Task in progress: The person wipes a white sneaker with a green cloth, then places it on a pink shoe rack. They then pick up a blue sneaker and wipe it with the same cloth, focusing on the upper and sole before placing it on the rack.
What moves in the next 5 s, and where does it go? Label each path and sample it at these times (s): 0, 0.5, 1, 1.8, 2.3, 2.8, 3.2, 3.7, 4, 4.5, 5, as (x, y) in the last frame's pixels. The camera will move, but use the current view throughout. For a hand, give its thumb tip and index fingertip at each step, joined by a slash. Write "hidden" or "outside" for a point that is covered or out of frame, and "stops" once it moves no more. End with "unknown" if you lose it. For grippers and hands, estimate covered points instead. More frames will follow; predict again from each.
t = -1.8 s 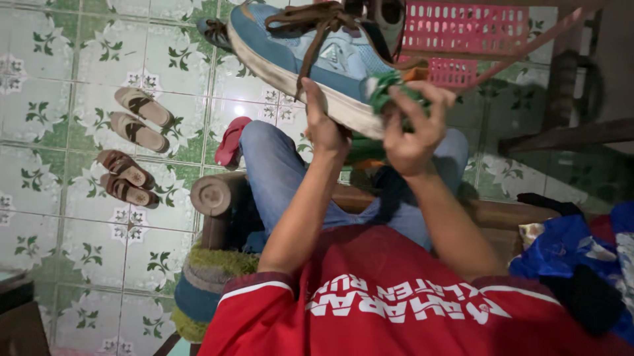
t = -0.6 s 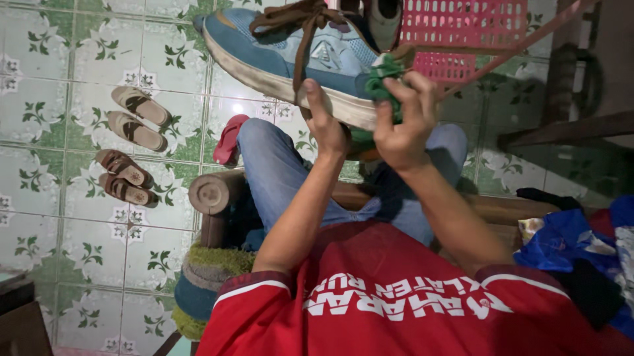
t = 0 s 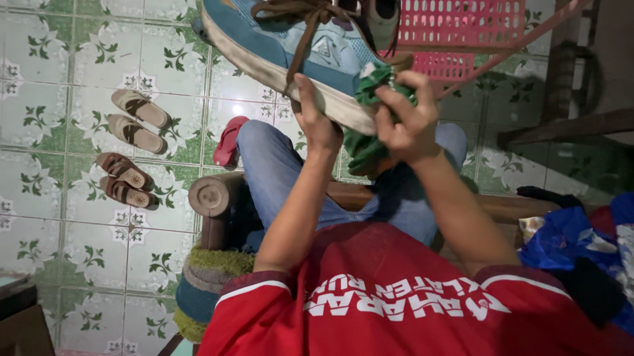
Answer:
blue sneaker with brown laces: (302, 51) (305, 50) (319, 50) (355, 70) (369, 94) (372, 88) (372, 99) (364, 98) (363, 91) (363, 94) (351, 95)
green cloth with orange patch: (375, 104) (364, 103) (369, 140) (367, 123) (388, 109) (357, 137) (382, 93) (366, 99) (362, 128) (406, 113) (395, 69)
left hand: (299, 81)/(314, 71) (323, 87)/(315, 72) (330, 88)/(319, 72) (322, 66)/(346, 77) (338, 88)/(361, 88) (339, 85)/(362, 90) (344, 91)/(371, 94) (330, 84)/(358, 90) (331, 88)/(357, 91) (334, 91)/(356, 96) (320, 92)/(342, 97)
right hand: (384, 104)/(381, 91) (366, 105)/(360, 88) (365, 75)/(368, 55) (365, 153)/(340, 139) (373, 79)/(373, 66) (357, 161)/(344, 151) (368, 88)/(365, 76) (354, 121)/(344, 109) (355, 159)/(340, 148) (404, 83)/(407, 66) (405, 77)/(402, 61)

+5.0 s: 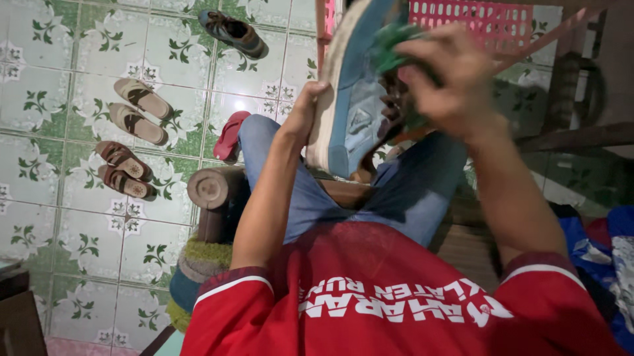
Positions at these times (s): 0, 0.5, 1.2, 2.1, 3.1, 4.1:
blue sneaker with brown laces: (354, 89) (357, 86) (361, 91) (379, 112) (379, 115) (379, 127)
green cloth with orange patch: (399, 61) (373, 118) (397, 112) (402, 46) (400, 42) (393, 104)
left hand: (322, 84)/(344, 91) (322, 79)/(348, 82) (332, 86)/(359, 89) (357, 97)/(363, 108) (357, 100)/(358, 92) (353, 105)/(367, 123)
right hand: (409, 70)/(407, 53) (373, 123)/(368, 111) (399, 109)/(394, 95) (408, 65)/(407, 41) (402, 62)/(401, 44) (387, 115)/(379, 100)

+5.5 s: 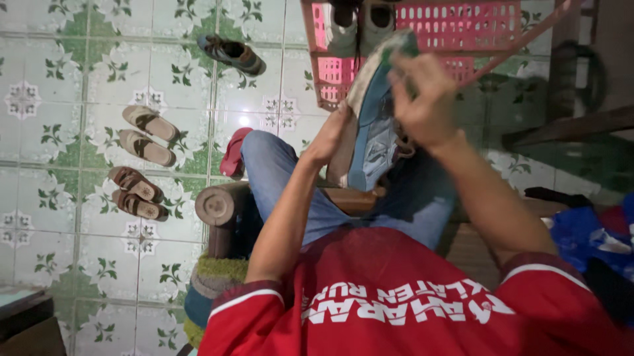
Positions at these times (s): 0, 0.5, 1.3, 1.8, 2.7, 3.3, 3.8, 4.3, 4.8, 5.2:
blue sneaker with brown laces: (374, 117) (376, 117) (377, 115) (378, 131) (375, 132) (381, 126) (381, 122) (381, 126) (376, 131) (378, 130)
green cloth with orange patch: (398, 53) (405, 55) (395, 93) (425, 81) (407, 64) (424, 64) (422, 83) (429, 68) (394, 97) (393, 70)
left hand: (344, 103)/(367, 97) (354, 114)/(354, 95) (358, 115)/(357, 93) (338, 121)/(364, 113) (330, 117)/(357, 110) (346, 120)/(378, 106) (346, 127)/(367, 110) (356, 127)/(360, 104) (356, 122)/(363, 105) (353, 114)/(362, 129)
right hand: (391, 75)/(390, 55) (407, 56)/(406, 38) (371, 108)/(366, 92) (429, 51)/(428, 39) (403, 66)/(406, 54) (422, 53)/(420, 44) (423, 57)/(419, 64) (424, 62)/(423, 59) (374, 109)/(369, 97) (389, 88)/(389, 75)

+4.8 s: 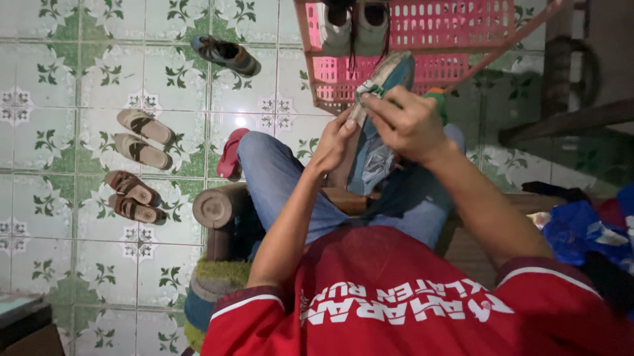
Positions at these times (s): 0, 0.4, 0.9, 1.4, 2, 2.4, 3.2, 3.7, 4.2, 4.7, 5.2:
blue sneaker with brown laces: (374, 131) (376, 129) (374, 130) (368, 123) (368, 121) (365, 117) (369, 118) (366, 123) (366, 127) (365, 129) (363, 131)
green cloth with orange patch: (391, 97) (391, 69) (391, 78) (373, 94) (376, 93) (411, 124) (408, 133) (378, 112) (389, 93) (369, 124) (371, 119)
left hand: (354, 122)/(360, 104) (351, 113)/(361, 128) (349, 103)/(374, 97) (339, 97)/(367, 94) (345, 93)/(365, 88) (336, 88)/(367, 97) (338, 91)/(369, 93) (334, 93)/(367, 93) (332, 94)/(365, 94) stops
right hand: (372, 109)/(366, 97) (387, 88)/(387, 74) (391, 87)/(388, 77) (367, 111)/(364, 99) (374, 103)/(373, 94) (361, 156)/(355, 146) (367, 177)/(354, 167) (381, 120)/(375, 108) (388, 101)/(384, 90) (368, 141)/(360, 130) (370, 129)/(368, 117)

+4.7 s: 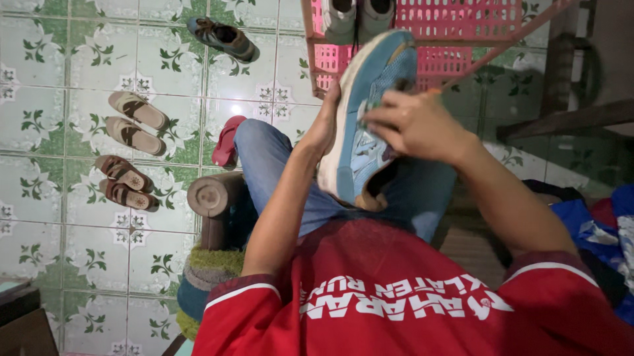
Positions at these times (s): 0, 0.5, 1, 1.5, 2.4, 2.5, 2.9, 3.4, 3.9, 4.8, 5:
blue sneaker with brown laces: (369, 121) (367, 123) (375, 125) (376, 125) (379, 118) (379, 118) (382, 115) (371, 113) (368, 115) (368, 105) (359, 101)
green cloth with orange patch: (374, 114) (377, 110) (418, 79) (401, 71) (376, 77) (404, 54) (430, 49) (372, 85) (367, 73) (409, 115) (398, 126)
left hand: (334, 84)/(369, 88) (333, 84)/(367, 86) (337, 90)/(367, 91) (350, 89)/(379, 92) (356, 86)/(374, 78) (358, 89)/(380, 86) (359, 93)/(372, 97) (350, 85)/(361, 101) (345, 87)/(363, 101) (350, 79)/(360, 81) (338, 75)/(345, 82)
right hand: (373, 131)/(365, 120) (375, 119)/(374, 107) (420, 68)/(423, 58) (399, 72)/(398, 65) (384, 91)/(383, 82) (406, 56)/(408, 51) (434, 29)/(436, 26) (376, 98)/(373, 88) (365, 89)/(362, 79) (353, 122)/(353, 115) (350, 160)/(344, 152)

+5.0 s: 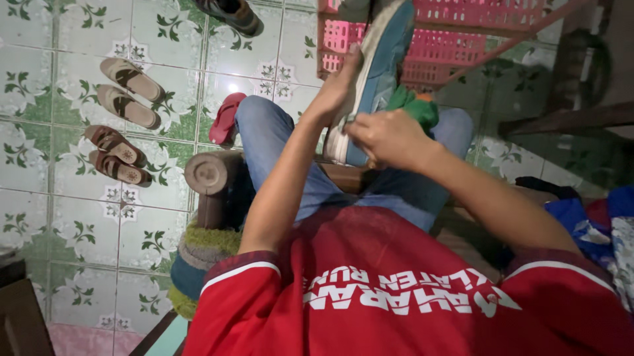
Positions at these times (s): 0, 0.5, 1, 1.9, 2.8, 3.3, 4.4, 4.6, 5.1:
blue sneaker with brown laces: (371, 81) (333, 48) (280, 34) (296, 37) (299, 25) (308, 35) (341, 57) (351, 61) (341, 72)
green cloth with orange patch: (411, 109) (378, 126) (375, 81) (383, 67) (367, 69) (365, 96) (401, 64) (393, 49) (381, 64)
left hand: (352, 50)/(357, 60) (295, 39)/(324, 66) (267, 61)/(251, 48) (241, 62)/(255, 31) (267, 66)/(258, 57) (246, 60)/(260, 29) (285, 49)/(317, 20) (302, 45)/(343, 34) (306, 59)/(350, 51)
right hand: (358, 142)/(353, 132) (382, 76)/(381, 64) (389, 51)/(389, 35) (372, 70)/(383, 44) (342, 84)/(339, 68) (375, 85)/(376, 75) (400, 58)/(404, 28) (391, 51)/(395, 33) (381, 72)/(390, 60)

